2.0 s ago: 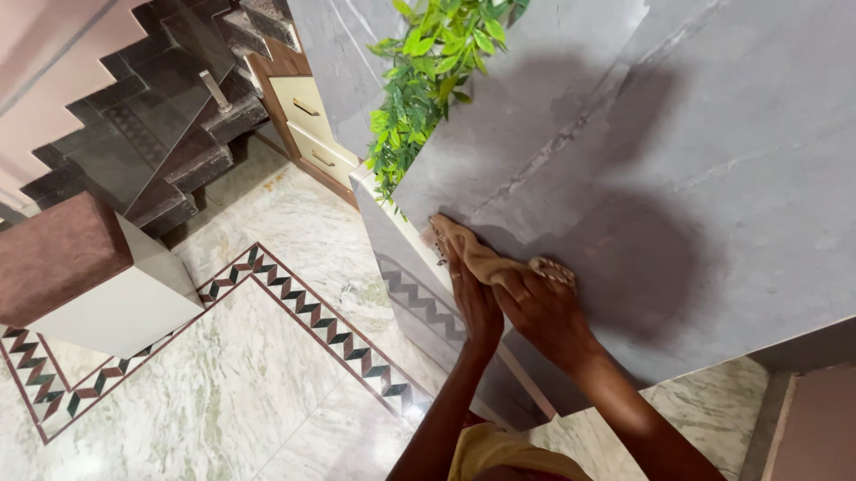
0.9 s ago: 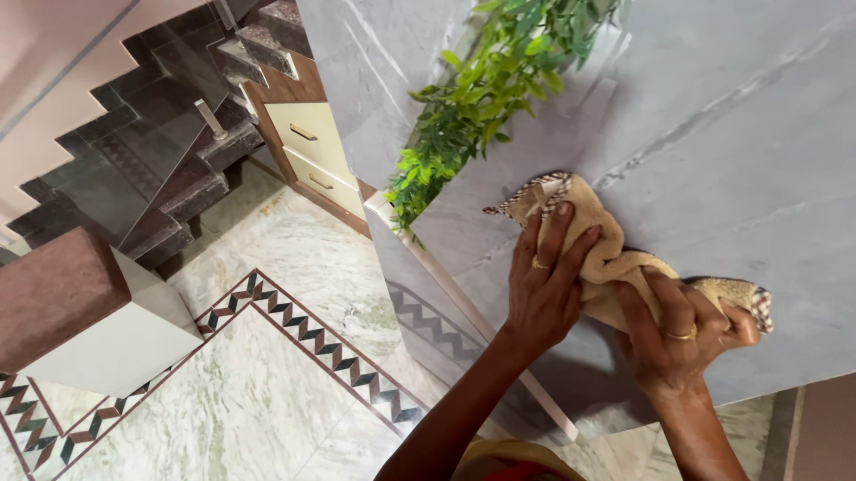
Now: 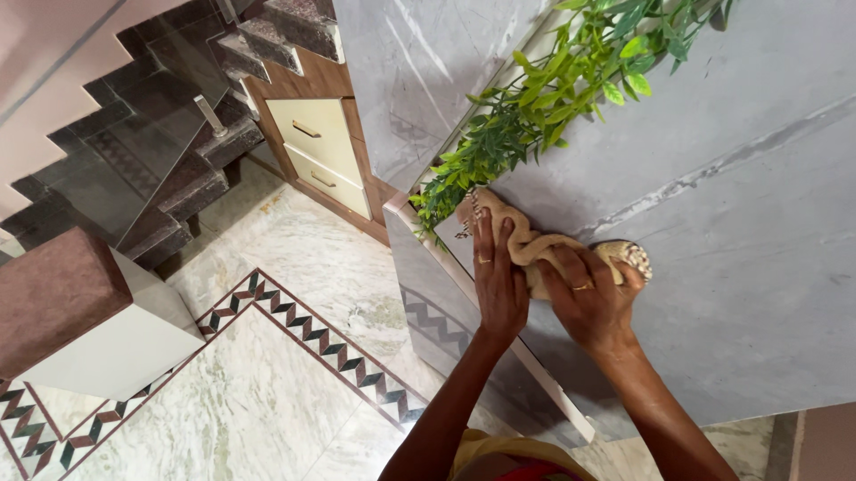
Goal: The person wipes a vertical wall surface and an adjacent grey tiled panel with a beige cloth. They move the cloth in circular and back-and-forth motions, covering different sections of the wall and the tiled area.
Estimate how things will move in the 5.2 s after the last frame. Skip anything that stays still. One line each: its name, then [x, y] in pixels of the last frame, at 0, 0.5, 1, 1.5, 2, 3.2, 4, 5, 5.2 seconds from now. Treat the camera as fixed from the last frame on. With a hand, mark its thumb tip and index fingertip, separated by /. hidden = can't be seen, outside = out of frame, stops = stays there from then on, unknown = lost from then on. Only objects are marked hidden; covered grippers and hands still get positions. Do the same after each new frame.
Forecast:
beige cloth with checkered trim: [542, 247] [499, 247] [512, 262] [585, 227] [685, 279] [625, 239] [672, 232] [659, 165] [671, 168]
left hand: [511, 267]/[507, 219] [486, 267]/[461, 229] [502, 277]/[473, 240] [551, 240]/[524, 188] [662, 283]/[696, 249] [571, 216]/[599, 161] [579, 226]/[603, 171] [605, 230]/[596, 178] [621, 231]/[611, 169]
right hand: [552, 270]/[546, 260] [509, 277]/[503, 260] [532, 297]/[521, 282] [598, 257]/[592, 248] [669, 315]/[690, 314] [643, 293]/[670, 251] [847, 312]/outside [667, 177]/[674, 145] [713, 170]/[713, 152]

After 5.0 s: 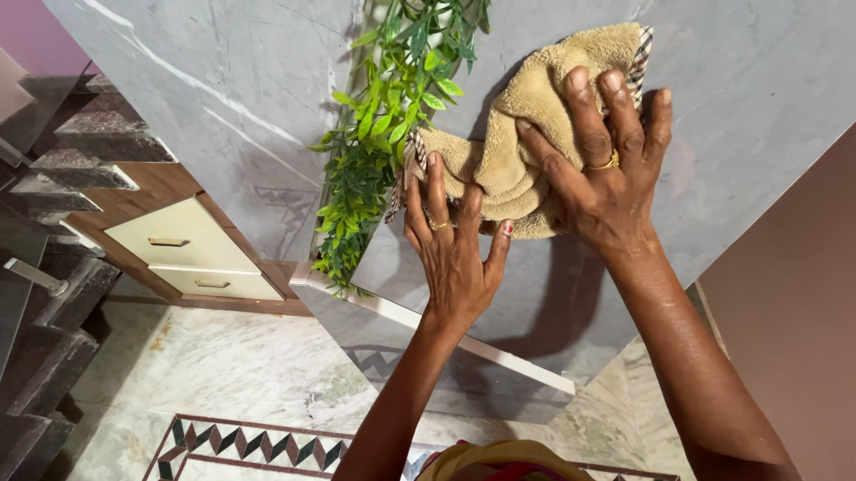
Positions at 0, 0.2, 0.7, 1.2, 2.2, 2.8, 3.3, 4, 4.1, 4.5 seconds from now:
beige cloth with checkered trim: [524, 150] [534, 149] [650, 163] [628, 153] [519, 187] [622, 184] [628, 206] [567, 148] [559, 157] [555, 216]
left hand: [509, 223]/[480, 182] [522, 218]/[488, 170] [589, 218]/[603, 171] [557, 196]/[579, 157] [501, 239]/[489, 206] [570, 224]/[589, 182] [581, 230]/[607, 205] [559, 211]/[553, 192] [554, 213]/[546, 199] [545, 248]/[542, 226]
right hand: [535, 156]/[527, 128] [566, 136]/[559, 121] [680, 170]/[686, 144] [658, 176]/[667, 133] [536, 196]/[534, 180] [632, 213]/[643, 196] [635, 239]/[641, 223] [593, 166]/[573, 146] [583, 176]/[564, 159] [572, 241]/[567, 233]

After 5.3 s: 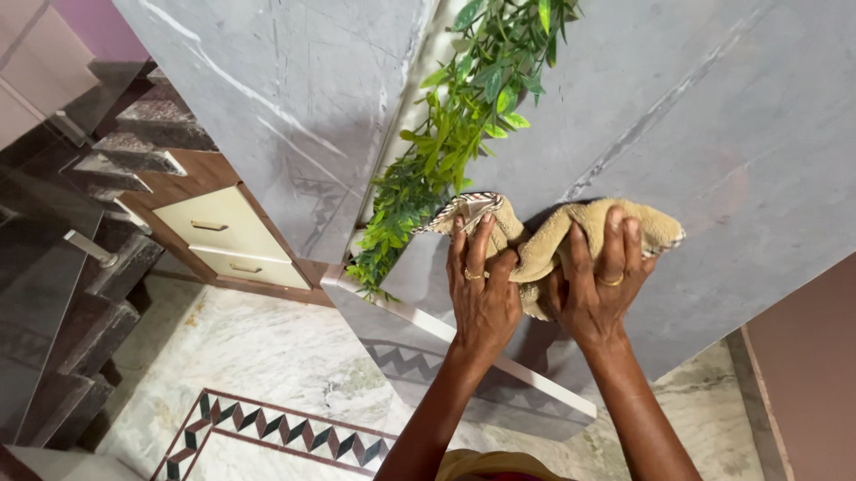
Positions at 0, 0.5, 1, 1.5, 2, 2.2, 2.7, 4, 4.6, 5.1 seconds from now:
beige cloth with checkered trim: [546, 243] [590, 218] [615, 249] [568, 243] [503, 237] [488, 245] [491, 246] [514, 218] [592, 217] [621, 188]
left hand: [508, 267]/[511, 250] [534, 252]/[546, 228] [567, 270]/[590, 258] [522, 263]/[531, 250] [475, 278]/[471, 254] [469, 289]/[462, 265] [471, 289]/[466, 264] [464, 250]/[449, 223] [536, 244]/[563, 234] [582, 221]/[588, 165]
right hand: [557, 257]/[576, 225] [625, 221]/[635, 196] [630, 264]/[658, 237] [579, 261]/[612, 227] [525, 246]/[519, 217] [496, 261]/[492, 237] [502, 249]/[488, 227] [526, 215]/[516, 189] [633, 215]/[646, 199] [671, 196]/[685, 164]

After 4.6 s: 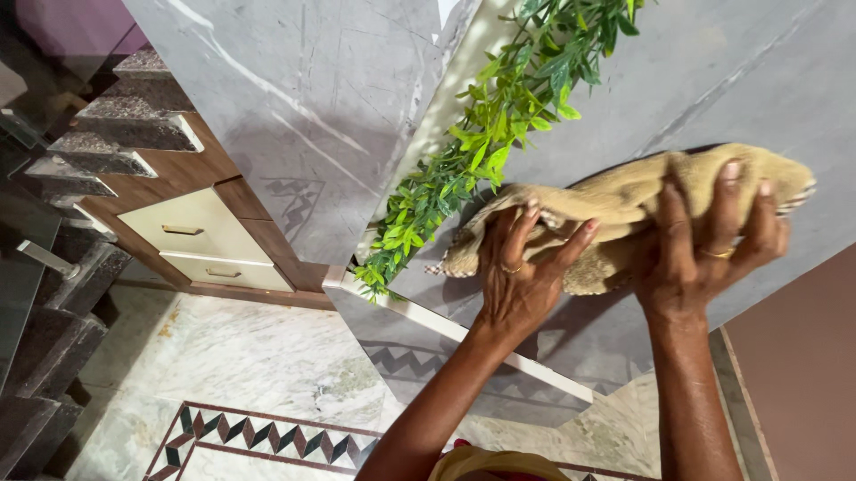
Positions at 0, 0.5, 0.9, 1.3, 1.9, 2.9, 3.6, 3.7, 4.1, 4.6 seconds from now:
beige cloth with checkered trim: [615, 210] [648, 180] [602, 164] [555, 197] [521, 233] [705, 178] [674, 228] [673, 231] [715, 216] [694, 227]
left hand: [559, 240]/[594, 229] [610, 215]/[624, 159] [566, 214]/[550, 149] [534, 248]/[509, 208] [513, 283]/[489, 252] [635, 239]/[647, 185] [624, 262]/[666, 225] [622, 264]/[663, 227] [647, 262]/[682, 219] [652, 267]/[689, 230]
right hand: [653, 204]/[665, 188] [694, 184]/[707, 152] [629, 169]/[637, 145] [578, 209]/[580, 194] [527, 244]/[529, 225] [758, 174]/[762, 149] [719, 266]/[741, 244] [724, 267]/[742, 246] [800, 219]/[820, 194] [761, 262]/[790, 242]

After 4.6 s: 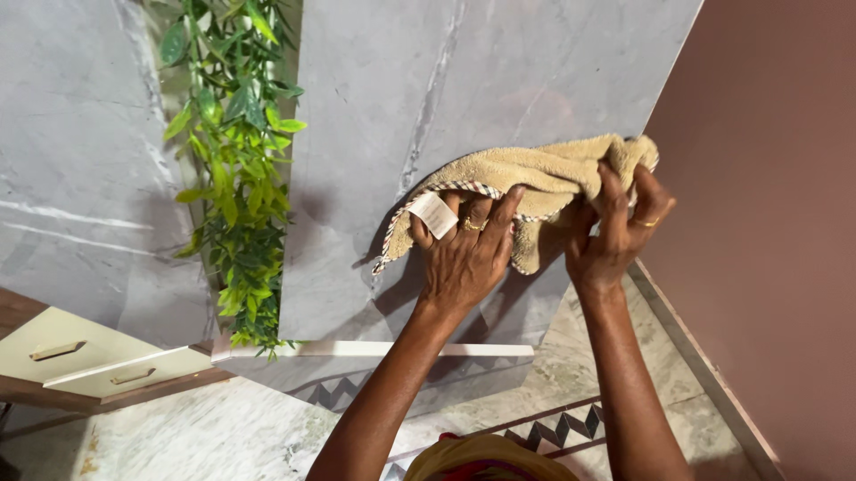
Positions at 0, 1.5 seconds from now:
beige cloth with checkered trim: [528, 183] [454, 183]
left hand: [510, 230]/[518, 190] [436, 229]/[414, 190]
right hand: [593, 193]/[602, 170] [502, 202]/[494, 186]

